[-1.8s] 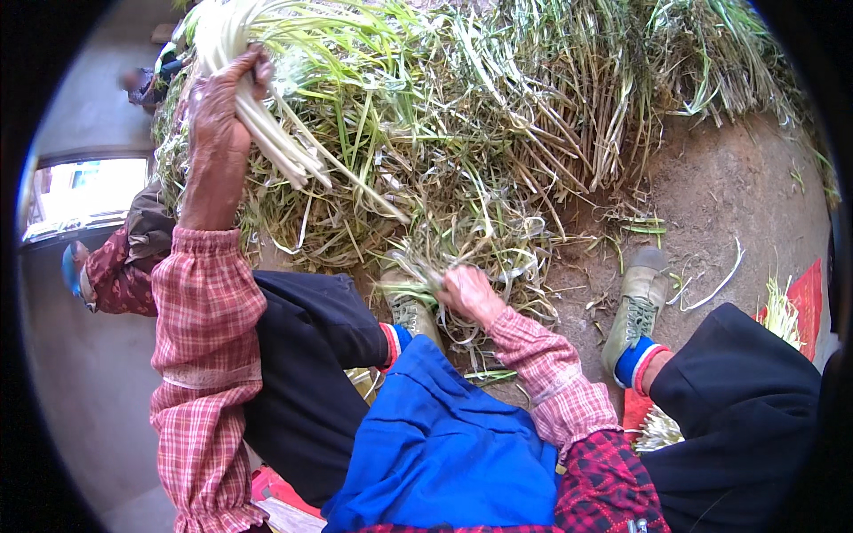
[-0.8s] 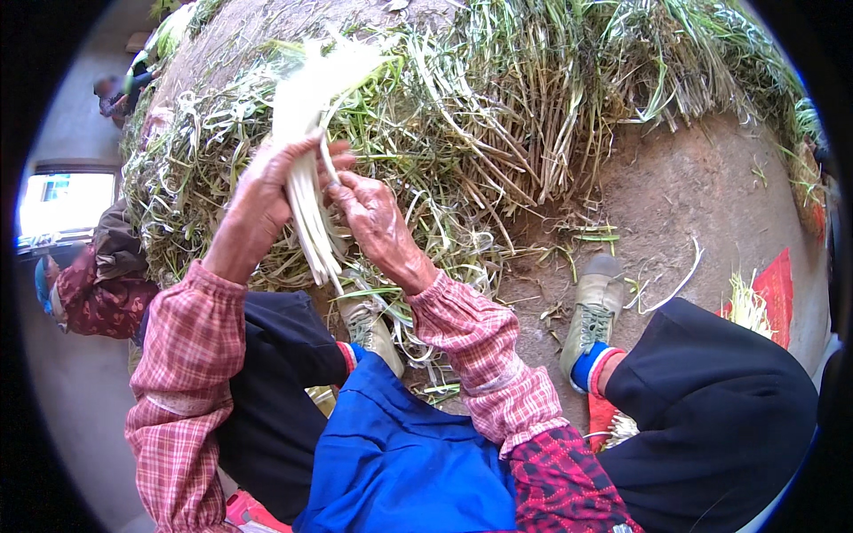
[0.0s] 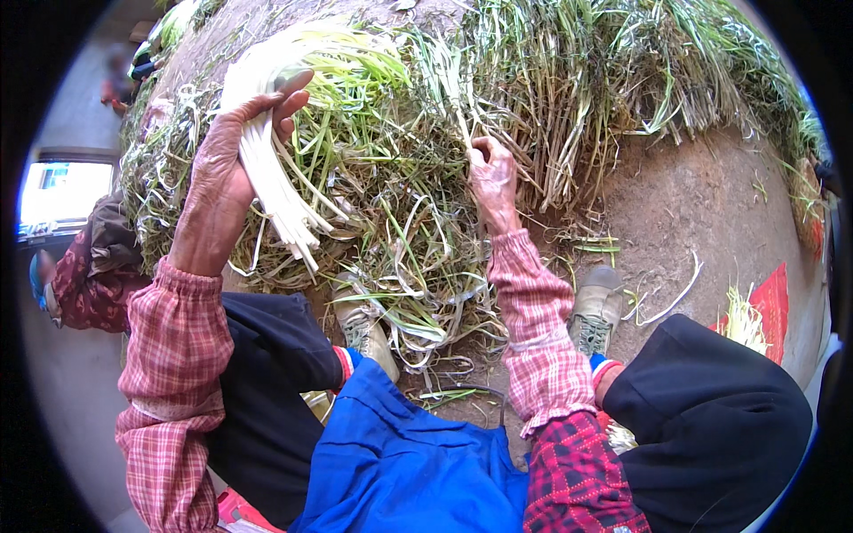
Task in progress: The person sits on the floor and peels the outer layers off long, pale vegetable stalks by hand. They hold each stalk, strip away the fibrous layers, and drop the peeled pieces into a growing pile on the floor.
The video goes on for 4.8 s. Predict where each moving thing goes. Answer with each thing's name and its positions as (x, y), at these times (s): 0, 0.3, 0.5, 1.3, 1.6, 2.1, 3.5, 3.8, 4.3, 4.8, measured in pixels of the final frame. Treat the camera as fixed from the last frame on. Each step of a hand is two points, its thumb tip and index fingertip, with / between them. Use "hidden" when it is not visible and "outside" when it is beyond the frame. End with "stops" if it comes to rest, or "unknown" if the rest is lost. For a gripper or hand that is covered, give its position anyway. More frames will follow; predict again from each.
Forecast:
bundle of peeled pale stalks: (256, 127) (283, 140) (301, 157) (329, 160) (344, 166) (341, 167) (333, 154) (325, 151) (317, 155) (336, 167)
long pale vegetable stalk: (464, 127) (427, 152) (394, 172) (367, 168) (388, 170) (431, 181) (380, 187) (368, 187) (357, 190) (371, 186)
left hand: (274, 97)/(281, 82) (305, 128)/(306, 111) (326, 142)/(328, 124) (363, 145)/(360, 140) (378, 153)/(375, 146) (373, 160)/(370, 148) (359, 152)/(359, 147) (354, 156)/(348, 145) (342, 164)/(335, 143) (356, 176)/(360, 165)
right hand: (473, 149)/(470, 147) (429, 187)/(425, 171) (394, 217)/(393, 189) (376, 247)/(363, 231) (402, 218)/(385, 212) (426, 176)/(398, 176) (394, 207)/(397, 219) (388, 225)/(395, 240) (374, 253)/(373, 261) (387, 180)/(376, 180)

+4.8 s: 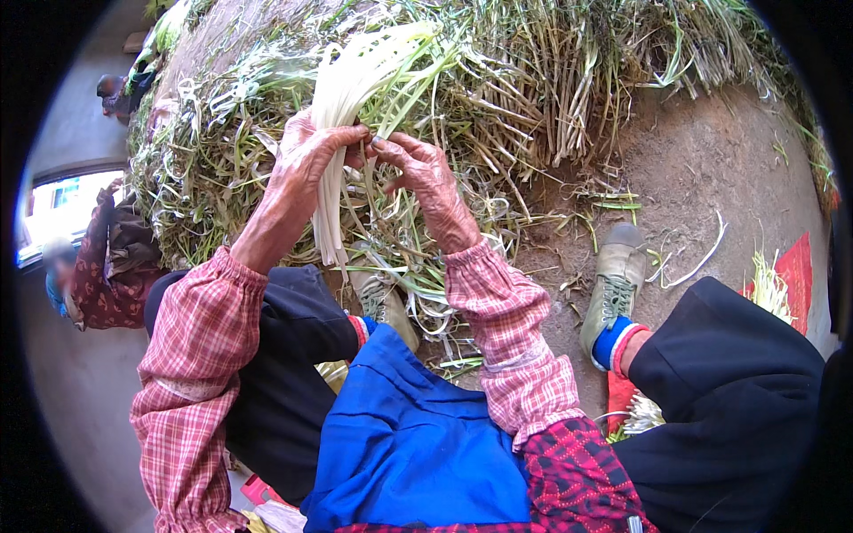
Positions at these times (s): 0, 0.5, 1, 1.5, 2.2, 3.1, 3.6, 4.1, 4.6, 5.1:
bundle of peeled pale stalks: (331, 133) (325, 137) (319, 140) (344, 140) (303, 123) (227, 96) (243, 100) (236, 101) (301, 121) (291, 115)
long pale vegetable stalk: (369, 149) (395, 158) (410, 150) (403, 122) (345, 154) (275, 145) (289, 143) (334, 103) hidden hidden
left hand: (351, 140)/(356, 129) (355, 122)/(358, 123) (346, 127)/(350, 126) (375, 134)/(377, 119) (331, 99)/(335, 100) (240, 61)/(250, 61) (257, 64)/(268, 61) (245, 72)/(252, 64) (316, 98)/(319, 97) (313, 87)/(313, 92)
right hand: (385, 142)/(376, 144) (466, 136)/(454, 131) (517, 139)/(514, 134) (441, 95)/(438, 91) (364, 175)/(368, 185) (374, 218)/(374, 199) (372, 208)/(402, 171) (366, 185)/(363, 195) (425, 154)/(433, 152) (431, 151)/(432, 159)

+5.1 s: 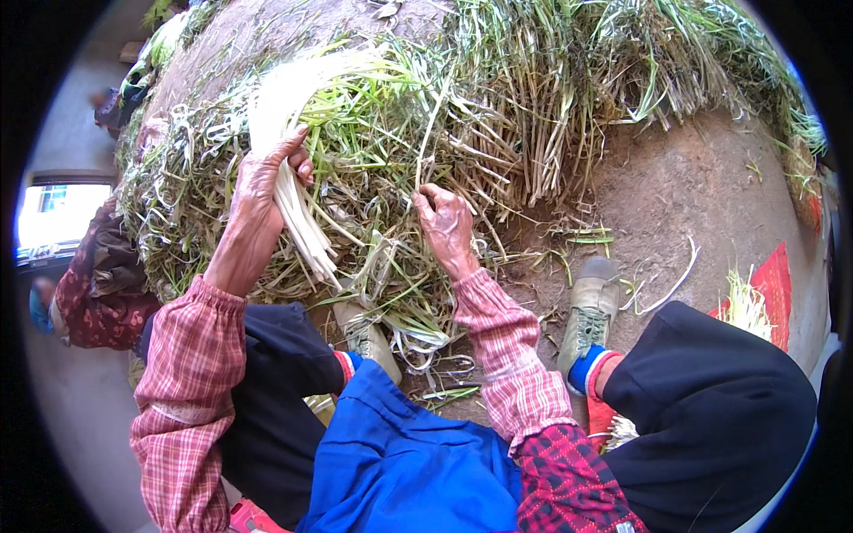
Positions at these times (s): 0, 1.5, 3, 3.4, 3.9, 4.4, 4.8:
bundle of peeled pale stalks: (281, 157) (318, 179) (320, 183) (322, 183) (301, 164) (192, 133) (215, 147)
long pale vegetable stalk: (422, 153) (354, 176) (364, 173) (367, 179) (332, 197) (248, 176) (266, 181)
left hand: (303, 131)/(302, 135) (355, 176)/(354, 168) (353, 175)/(355, 168) (357, 181)/(349, 170) (327, 157)/(323, 158) (208, 101)/(211, 94) (227, 109)/(236, 102)
right hand: (412, 193)/(412, 200) (370, 164)/(365, 166) (382, 163)/(371, 165) (398, 169)/(385, 166) (364, 211)/(359, 229) (386, 316)/(395, 320) (389, 235)/(394, 232)

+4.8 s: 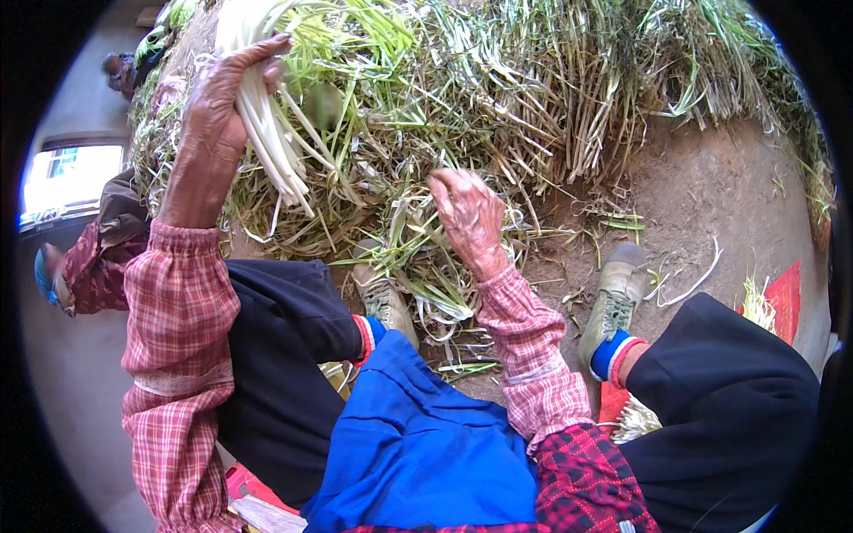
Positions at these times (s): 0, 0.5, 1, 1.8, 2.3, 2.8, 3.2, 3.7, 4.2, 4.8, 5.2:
bundle of peeled pale stalks: (251, 83) (292, 83) (313, 95) (285, 92) (297, 112) (353, 129) (344, 129) (367, 142) (360, 137) (351, 134) (308, 111)
long pale vegetable stalk: (304, 123) (421, 107) hidden hidden hidden hidden hidden hidden hidden hidden hidden
long pale vegetable stalk: hidden hidden (492, 101) (451, 130) (415, 158) (383, 158) (374, 183) (413, 168) (393, 169) (406, 156) (390, 147)
brownish unpeeled stalk: hidden hidden hidden (505, 168) (485, 200) (472, 206) (507, 182) (510, 191) (510, 191) (510, 191) hidden
left hand: (271, 43)/(279, 39) (311, 58)/(310, 52) (334, 60)/(336, 63) (298, 55)/(302, 56) (316, 84)/(318, 83) (385, 132)/(382, 125) (383, 125)/(382, 122) (400, 141)/(397, 134) (398, 136)/(387, 133) (380, 123)/(379, 127) (335, 96)/(330, 89)
right hand: (426, 196)/(430, 194) (419, 146)/(404, 167) (493, 126)/(499, 105) (447, 154)/(434, 159) (408, 183)/(403, 165) (392, 184)/(394, 162) (525, 153)/(549, 142) (430, 147)/(417, 143) (406, 154)/(399, 159) (448, 155)/(448, 154) (491, 179)/(490, 177)

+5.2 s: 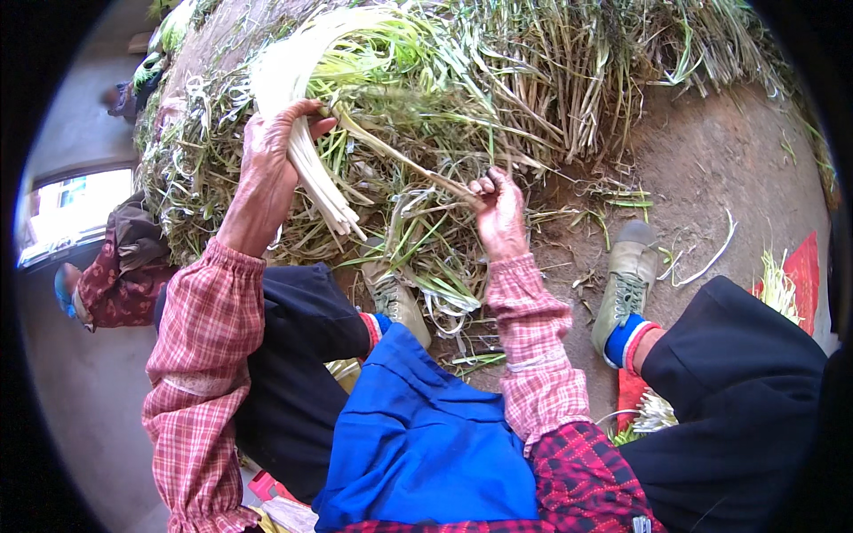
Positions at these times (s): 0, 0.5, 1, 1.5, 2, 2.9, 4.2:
bundle of peeled pale stalks: (293, 123) (322, 126) (302, 131) (355, 143) (323, 132) (162, 110) (276, 141)
long pale vegetable stalk: (380, 147) (381, 130) (416, 131) (418, 120) (365, 159) (240, 109) hidden
left hand: (317, 105)/(312, 98) (348, 106)/(349, 101) (322, 114)/(322, 108) (392, 133)/(396, 123) (356, 111)/(362, 116) (167, 80)/(171, 69) (285, 106)/(294, 103)
right hand: (488, 168)/(487, 166) (386, 140)/(377, 137) (553, 111)/(538, 108) (467, 95)/(449, 94) (385, 164)/(388, 188) (448, 149)/(455, 145) (491, 142)/(503, 134)

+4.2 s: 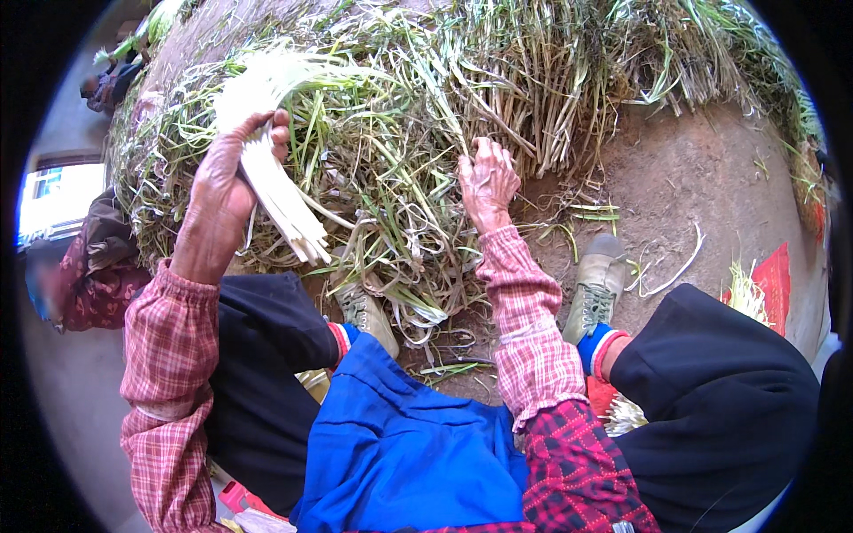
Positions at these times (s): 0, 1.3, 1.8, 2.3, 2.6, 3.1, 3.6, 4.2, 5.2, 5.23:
bundle of peeled pale stalks: (255, 144) (305, 141) (310, 141) (280, 126) (297, 130) (298, 149) (323, 144) (286, 122) (247, 104) (247, 109)
long pale vegetable stalk: (460, 133) (349, 162) (366, 158) (370, 147) (361, 144) (402, 151) (389, 120) (328, 158) (336, 129) (337, 125)
left hand: (267, 108)/(275, 106) (330, 121)/(333, 116) (331, 123)/(337, 120) (303, 105)/(302, 96) (322, 111)/(321, 101) (324, 133)/(327, 130) (358, 127)/(360, 114) (314, 94)/(318, 100) (266, 71)/(275, 62) (265, 75)/(272, 66)
right hand: (465, 154)/(478, 147) (359, 188)/(353, 185) (389, 146)/(382, 144) (455, 170)/(450, 172) (412, 129)/(421, 133) (499, 116)/(486, 115) (418, 88)/(408, 99) (360, 212)/(374, 224) (348, 195)/(346, 207) (350, 192)/(347, 209)

